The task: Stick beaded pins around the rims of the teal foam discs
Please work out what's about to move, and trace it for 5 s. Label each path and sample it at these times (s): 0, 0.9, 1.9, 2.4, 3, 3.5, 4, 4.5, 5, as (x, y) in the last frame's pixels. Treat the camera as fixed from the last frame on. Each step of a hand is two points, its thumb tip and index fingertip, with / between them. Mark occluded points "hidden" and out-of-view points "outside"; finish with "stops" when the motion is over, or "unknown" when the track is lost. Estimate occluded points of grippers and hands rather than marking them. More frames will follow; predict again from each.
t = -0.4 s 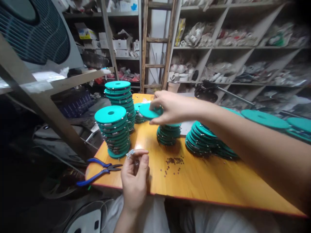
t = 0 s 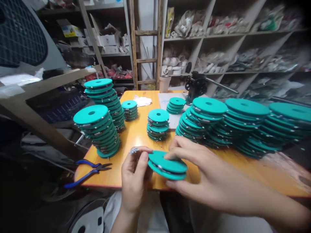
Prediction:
bunch of beaded pins: (134, 151) (171, 171) (170, 157) (171, 160) (167, 156) (168, 155) (168, 156) (164, 156) (143, 155)
teal foam disc: (167, 165) (207, 177) (201, 172) (198, 171) (195, 168) (196, 167) (196, 167) (195, 170) (202, 176)
left hand: (147, 153)/(149, 152) (180, 168)/(185, 169) (172, 160)/(170, 170) (172, 161)/(170, 169) (170, 158)/(166, 169) (171, 158)/(167, 169) (171, 158)/(168, 169) (168, 158)/(167, 166) (153, 152)/(148, 162)
right hand: (169, 176)/(172, 174) (219, 176)/(204, 173) (183, 161)/(182, 164) (182, 162)/(182, 165) (182, 163)/(179, 166) (183, 162)/(180, 165) (185, 162)/(182, 163) (185, 167)/(184, 170) (195, 184)/(190, 174)

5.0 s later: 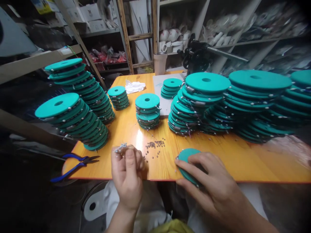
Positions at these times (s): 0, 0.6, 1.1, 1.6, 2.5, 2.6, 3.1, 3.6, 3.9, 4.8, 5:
bunch of beaded pins: (121, 149) (112, 140) (111, 143) (92, 154) (159, 161) (168, 173) (154, 148) (154, 146) (161, 149) (154, 150) (154, 150)
teal foam disc: (192, 166) (145, 93) (147, 96) stops
teal foam disc: (117, 91) (117, 91) (116, 92) (123, 108) (192, 164) (195, 165) (190, 161) (188, 166) (186, 165) (187, 163) (187, 162)
left hand: (132, 145)/(129, 156) (122, 140)/(121, 150) (116, 143)/(123, 149) (100, 147)/(108, 143) (177, 164)/(177, 167) (179, 168)/(182, 172) (168, 152)/(166, 157) (159, 149)/(158, 157) (161, 152)/(161, 160) (155, 151)/(153, 161) (155, 152)/(154, 160)
right hand: (183, 175)/(179, 165) (142, 106)/(141, 105) (122, 92)/(120, 92) (115, 120)/(122, 110) (202, 164)/(196, 169) (203, 167)/(197, 171) (208, 170)/(194, 153) (171, 155)/(169, 158) (170, 153)/(167, 155) (172, 156)/(168, 160) (172, 156)/(168, 160)

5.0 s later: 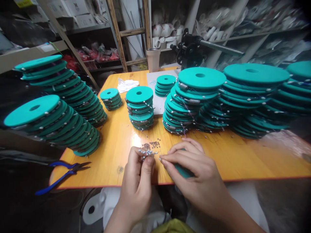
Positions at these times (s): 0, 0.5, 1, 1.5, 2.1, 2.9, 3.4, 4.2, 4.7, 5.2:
bunch of beaded pins: (147, 153) (147, 153) (154, 153) (120, 149) (103, 145) (101, 145) (80, 155) (150, 150) (148, 151) (156, 154)
teal foam disc: (183, 164) (183, 164) (182, 167) (192, 166) (159, 116) hidden hidden (141, 91) stops
teal foam disc: (109, 94) (109, 94) (109, 94) (109, 94) (109, 94) (109, 94) (123, 118) (189, 160) (187, 165) (187, 164)
left hand: (148, 155)/(148, 164) (148, 155)/(147, 164) (153, 156)/(155, 164) (134, 146)/(131, 158) (112, 146)/(111, 153) (104, 146)/(111, 154) (97, 155)/(104, 145) (158, 156)/(159, 162) (158, 156)/(159, 159) (158, 158)/(159, 166)
right hand: (167, 158)/(163, 164) (167, 158)/(163, 163) (167, 159)/(164, 162) (183, 167)/(181, 169) (157, 140)/(148, 136) (98, 89)/(108, 93) (118, 136)/(122, 123) (212, 170)/(191, 163) (167, 161)/(166, 166) (166, 157)/(164, 160)

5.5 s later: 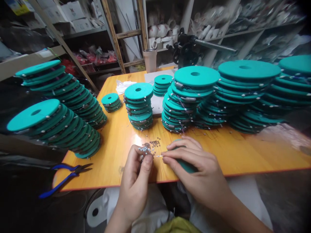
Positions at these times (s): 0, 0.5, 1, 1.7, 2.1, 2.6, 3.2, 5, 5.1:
bunch of beaded pins: (145, 151) (146, 152) (141, 153) (97, 148) (99, 148) (98, 147) (90, 150) hidden (141, 145)
teal foam disc: (186, 160) (182, 157) (182, 159) (187, 161) (136, 83) (138, 84) stops
teal foam disc: (110, 99) (110, 99) (110, 99) (110, 99) (110, 99) (110, 89) (111, 74) (186, 157) (185, 156)
left hand: (149, 155)/(147, 162) (150, 155)/(150, 162) (148, 153)/(147, 161) (114, 145)/(115, 149) (109, 147)/(110, 156) (100, 149)/(112, 155) (100, 149)/(110, 151) unknown
right hand: (167, 155)/(163, 159) (168, 157)/(164, 162) (170, 161)/(169, 166) (191, 177)/(181, 162) (131, 97)/(132, 88) unknown

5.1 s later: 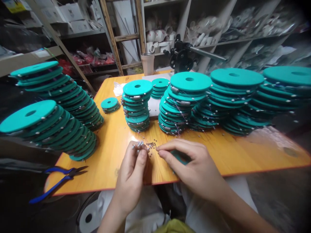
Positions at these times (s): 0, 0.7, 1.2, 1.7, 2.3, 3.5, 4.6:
bunch of beaded pins: (138, 146) (135, 149) (138, 149) (141, 149) (145, 150) (133, 147) (101, 152)
left hand: (144, 149)/(147, 152) (142, 150)/(141, 159) (144, 151)/(144, 158) unknown
right hand: (161, 151)/(158, 154) (161, 152)/(154, 153) (160, 152)/(155, 155) (161, 152)/(156, 155) (159, 156)/(153, 156) (153, 165)/(149, 157) (188, 179)/(182, 165)

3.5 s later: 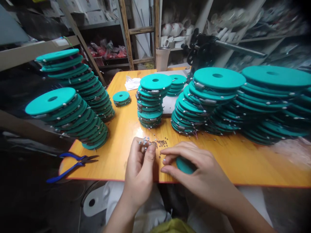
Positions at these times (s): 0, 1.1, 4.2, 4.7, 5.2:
bunch of beaded pins: (145, 142) (115, 144) hidden hidden hidden
teal foam disc: (188, 161) (199, 163) (154, 76) stops
teal foam disc: (121, 98) (121, 98) (120, 137) (120, 137) (124, 135)
tall stack of teal foam discs: (80, 84) (80, 84) hidden hidden (92, 74)
left hand: (152, 144)/(149, 153) (132, 141)/(131, 150) unknown
right hand: (165, 163)/(161, 155) (203, 182)/(196, 167) (119, 149)/(121, 139) (123, 148)/(121, 138) (124, 149)/(122, 139)

